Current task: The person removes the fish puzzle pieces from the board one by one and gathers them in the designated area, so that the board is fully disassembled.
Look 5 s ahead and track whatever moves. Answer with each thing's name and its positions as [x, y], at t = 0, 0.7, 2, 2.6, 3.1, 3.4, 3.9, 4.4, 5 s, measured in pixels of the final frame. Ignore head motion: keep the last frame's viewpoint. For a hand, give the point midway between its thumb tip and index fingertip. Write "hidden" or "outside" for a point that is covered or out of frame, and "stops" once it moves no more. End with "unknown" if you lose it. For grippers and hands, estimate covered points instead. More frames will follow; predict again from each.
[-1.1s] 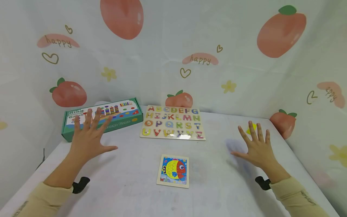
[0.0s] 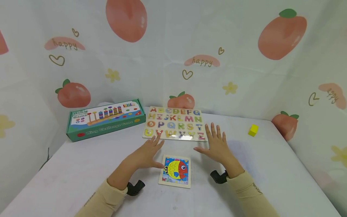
blue and yellow corner puzzle piece: [169, 162] [169, 162] [169, 161] [169, 162] [169, 162] [169, 161] [169, 160] [184, 156] [199, 158]
left hand: [163, 155] [166, 164] stops
right hand: [199, 137] [168, 159] [167, 165] [167, 164] [166, 163] [166, 162] [168, 158] [184, 153] [198, 155]

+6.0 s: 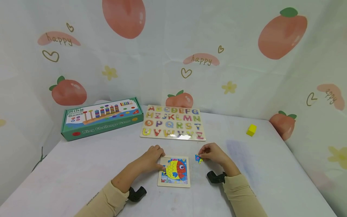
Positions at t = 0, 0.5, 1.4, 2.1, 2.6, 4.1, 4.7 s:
yellow, red and blue edge puzzle piece: [175, 163] [175, 163] [174, 163] [175, 163] [175, 163] [201, 160] [211, 160]
right hand: [197, 156] [196, 154] [173, 164] [173, 163] [174, 163] [199, 157] [211, 157]

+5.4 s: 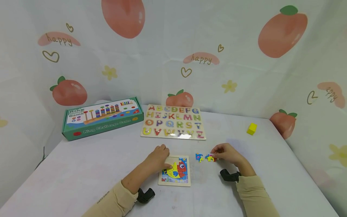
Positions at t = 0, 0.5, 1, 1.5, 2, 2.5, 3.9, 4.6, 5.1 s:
left hand: [168, 164] [168, 164] [168, 164] [168, 164] [169, 163] [178, 164] stops
right hand: [210, 156] [210, 156] [210, 156] [210, 157] [210, 153] [191, 157] [180, 164] stops

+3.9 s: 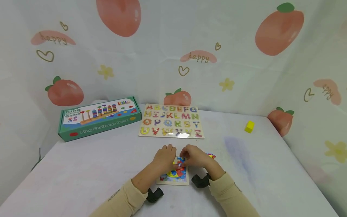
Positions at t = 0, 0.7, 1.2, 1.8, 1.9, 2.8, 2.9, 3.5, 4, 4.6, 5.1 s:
blue and red corner puzzle piece: [181, 162] [181, 161] [181, 162] [181, 162] [181, 162] [187, 160] [191, 160] [215, 155] [221, 156] stops
right hand: [178, 163] [178, 162] [179, 162] [178, 161] [178, 161] [186, 157] [189, 157] [214, 152] [221, 153] stops

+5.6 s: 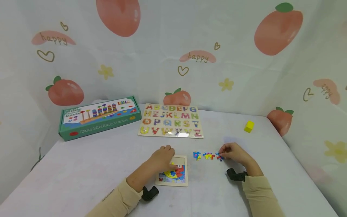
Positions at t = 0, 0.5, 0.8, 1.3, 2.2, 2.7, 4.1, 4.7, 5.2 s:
fish tail puzzle piece: hidden [164, 169] [164, 169] [164, 169] [163, 169] [164, 169] [189, 162] [198, 164] [198, 165]
left hand: [174, 164] [163, 167] stops
right hand: [219, 155] [212, 151] [195, 151] [167, 164] [162, 169] [163, 167] [188, 161] [199, 162] [199, 165]

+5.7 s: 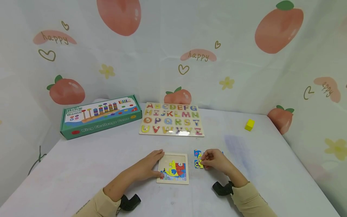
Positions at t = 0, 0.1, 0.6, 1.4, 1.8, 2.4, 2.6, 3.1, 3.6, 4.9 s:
right hand: [200, 163] [200, 163] [200, 163] [201, 163] [201, 164] [190, 161] [182, 162] [173, 165] [172, 167] [173, 160]

